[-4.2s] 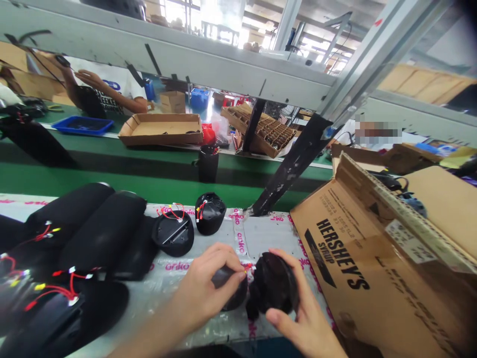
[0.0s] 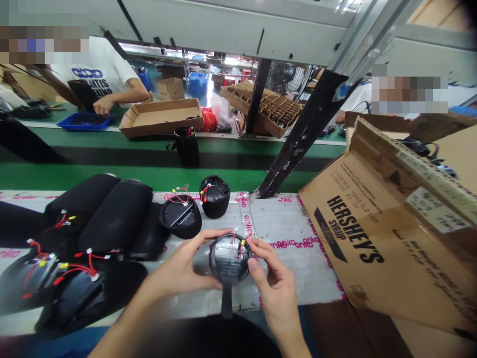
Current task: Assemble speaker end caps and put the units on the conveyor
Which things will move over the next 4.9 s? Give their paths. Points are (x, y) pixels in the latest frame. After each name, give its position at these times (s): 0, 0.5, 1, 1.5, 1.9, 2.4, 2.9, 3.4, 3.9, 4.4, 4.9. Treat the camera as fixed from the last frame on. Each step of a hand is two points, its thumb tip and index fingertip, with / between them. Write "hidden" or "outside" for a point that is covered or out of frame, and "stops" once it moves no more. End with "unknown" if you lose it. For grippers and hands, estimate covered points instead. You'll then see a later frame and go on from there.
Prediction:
black cylindrical speaker body: (229, 264) (226, 255) (224, 252) (220, 253) (230, 258) (227, 154) (205, 142) (197, 145) stops
black end cap with strap: (230, 259) (224, 249) (221, 244) (214, 246) (227, 251) (231, 142) (207, 127) (196, 129) stops
black cylindrical speaker body: (215, 196) (215, 196) (215, 196) (215, 196) (215, 196) (215, 196) (215, 196) (217, 204) (239, 248) (234, 246) (231, 247)
left hand: (225, 293)/(228, 232) (221, 239)/(236, 233) (222, 240)/(237, 235) (223, 241)/(238, 234) (215, 246)/(222, 221) (221, 240)/(223, 213) (223, 263)/(229, 257) (219, 248)/(217, 233) (250, 269)/(233, 222) (239, 278)/(229, 224) (232, 269)/(226, 225)
right hand: (249, 258)/(244, 246) (242, 280)/(246, 243) (238, 281)/(247, 245) (240, 286)/(251, 240) (230, 277)/(234, 241) (227, 159)/(231, 155) (213, 152)/(215, 148) (214, 222)/(220, 192) (253, 266)/(253, 223) (245, 273)/(246, 225) (240, 268)/(255, 246)

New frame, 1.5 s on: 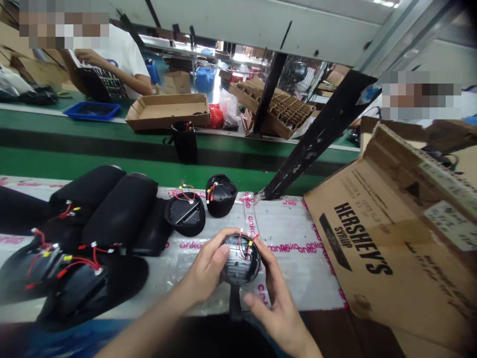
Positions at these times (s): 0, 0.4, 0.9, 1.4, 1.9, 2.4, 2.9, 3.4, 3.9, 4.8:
black cylindrical speaker body: (240, 263) (240, 262) (236, 153) (214, 139) (208, 142) stops
black end cap with strap: (241, 259) (239, 256) (241, 141) (216, 123) (208, 125) stops
black cylindrical speaker body: (221, 195) (221, 195) (221, 195) (221, 195) (223, 203) (244, 250) (240, 248) (237, 249) (238, 255) (238, 257)
left hand: (229, 242)/(243, 235) (221, 248)/(228, 221) (225, 240)/(227, 213) (225, 263)/(231, 256) (222, 248)/(220, 232) (253, 272)/(238, 223) (244, 281)/(234, 224) (238, 272)/(232, 226) (242, 294)/(223, 238) (221, 272)/(218, 256)
right hand: (243, 289)/(256, 243) (232, 278)/(237, 242) (234, 158)/(238, 153) (220, 150)/(221, 146) (218, 222)/(225, 191) (256, 269)/(258, 224) (250, 277)/(251, 227) (246, 271)/(263, 250) (256, 285)/(237, 283) (253, 285)/(238, 287)

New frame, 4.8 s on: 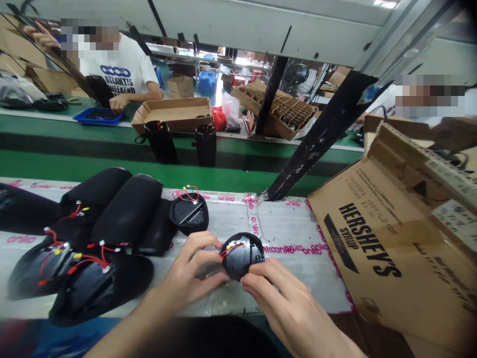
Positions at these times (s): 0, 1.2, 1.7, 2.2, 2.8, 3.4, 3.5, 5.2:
black cylindrical speaker body: (242, 257) (252, 258) (250, 256) (247, 258) (248, 256) (252, 258) (250, 258) (254, 266)
left hand: (224, 272)/(222, 256) (252, 265)/(248, 232) (257, 268)/(250, 232) (228, 295)/(227, 301) (236, 278)/(250, 282) (242, 282)/(255, 281) (250, 285)/(254, 287) (246, 243)/(249, 251)
right hand: (257, 284)/(242, 286) (264, 278)/(274, 267) (264, 286)/(247, 276) (265, 288)/(249, 293) (265, 282)/(255, 292) (271, 280)/(266, 288) (271, 282)/(271, 292) (265, 246)/(267, 260)

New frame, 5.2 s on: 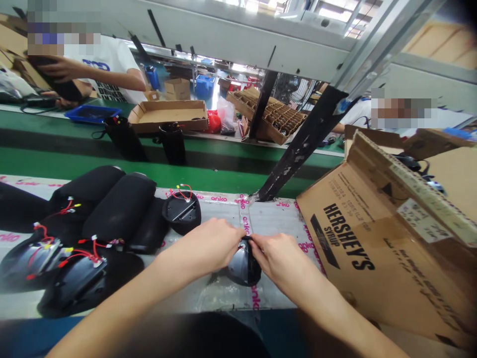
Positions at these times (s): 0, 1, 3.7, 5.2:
black cylindrical speaker body: (243, 262) (233, 253) (237, 250) (239, 253)
black end cap with strap: hidden hidden (297, 298) (271, 235)
left hand: (235, 239)/(238, 247) (236, 278)/(219, 233) (246, 239)/(243, 239) (243, 237)/(250, 242)
right hand: (253, 242)/(255, 255) (241, 275)/(243, 235) (287, 313)/(288, 257) (265, 263)/(257, 217)

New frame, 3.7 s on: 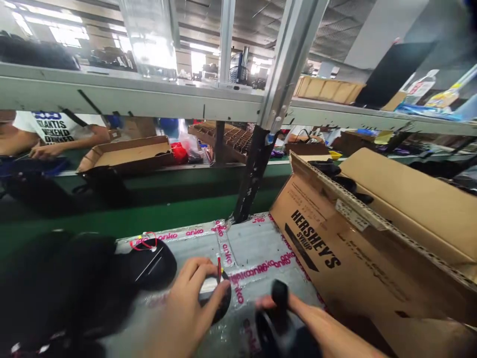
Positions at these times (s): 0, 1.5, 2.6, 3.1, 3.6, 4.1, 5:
black cylindrical speaker body: (215, 294) (208, 297) (206, 296) (204, 296) (198, 298) (191, 301) (205, 297)
black end cap with strap: (283, 330) (226, 269) (227, 265) (224, 268) (211, 288) (199, 291) (205, 289)
left hand: (223, 278)/(220, 278) (219, 277)/(226, 281) (219, 280)/(224, 276) (221, 277)/(224, 276) (217, 292)/(214, 283) (181, 276)/(200, 261) (185, 312)/(190, 278)
right hand: (279, 353)/(267, 285) (241, 303)/(225, 254) (251, 291)/(233, 246) (248, 291)/(231, 248) (232, 331)/(215, 254) (197, 338)/(223, 274) (230, 289)/(224, 278)

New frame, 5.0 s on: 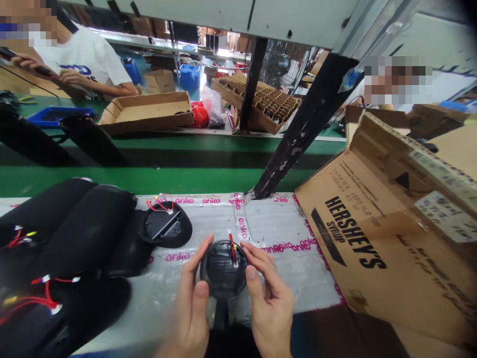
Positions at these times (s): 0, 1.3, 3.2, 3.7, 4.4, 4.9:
black cylindrical speaker body: (223, 275) (218, 281) (196, 142) (190, 145) stops
black end cap with strap: (224, 268) (217, 277) (192, 127) (187, 127) stops
black cylindrical speaker body: (166, 225) (166, 225) (166, 225) (166, 225) (221, 266) (221, 273)
left hand: (199, 279)/(204, 247) (204, 254)/(233, 239) unknown
right hand: (248, 266)/(242, 254) (240, 280)/(243, 251) (198, 142)/(199, 141) (194, 215)/(191, 197) (223, 281)/(234, 242) (245, 257)/(235, 237)

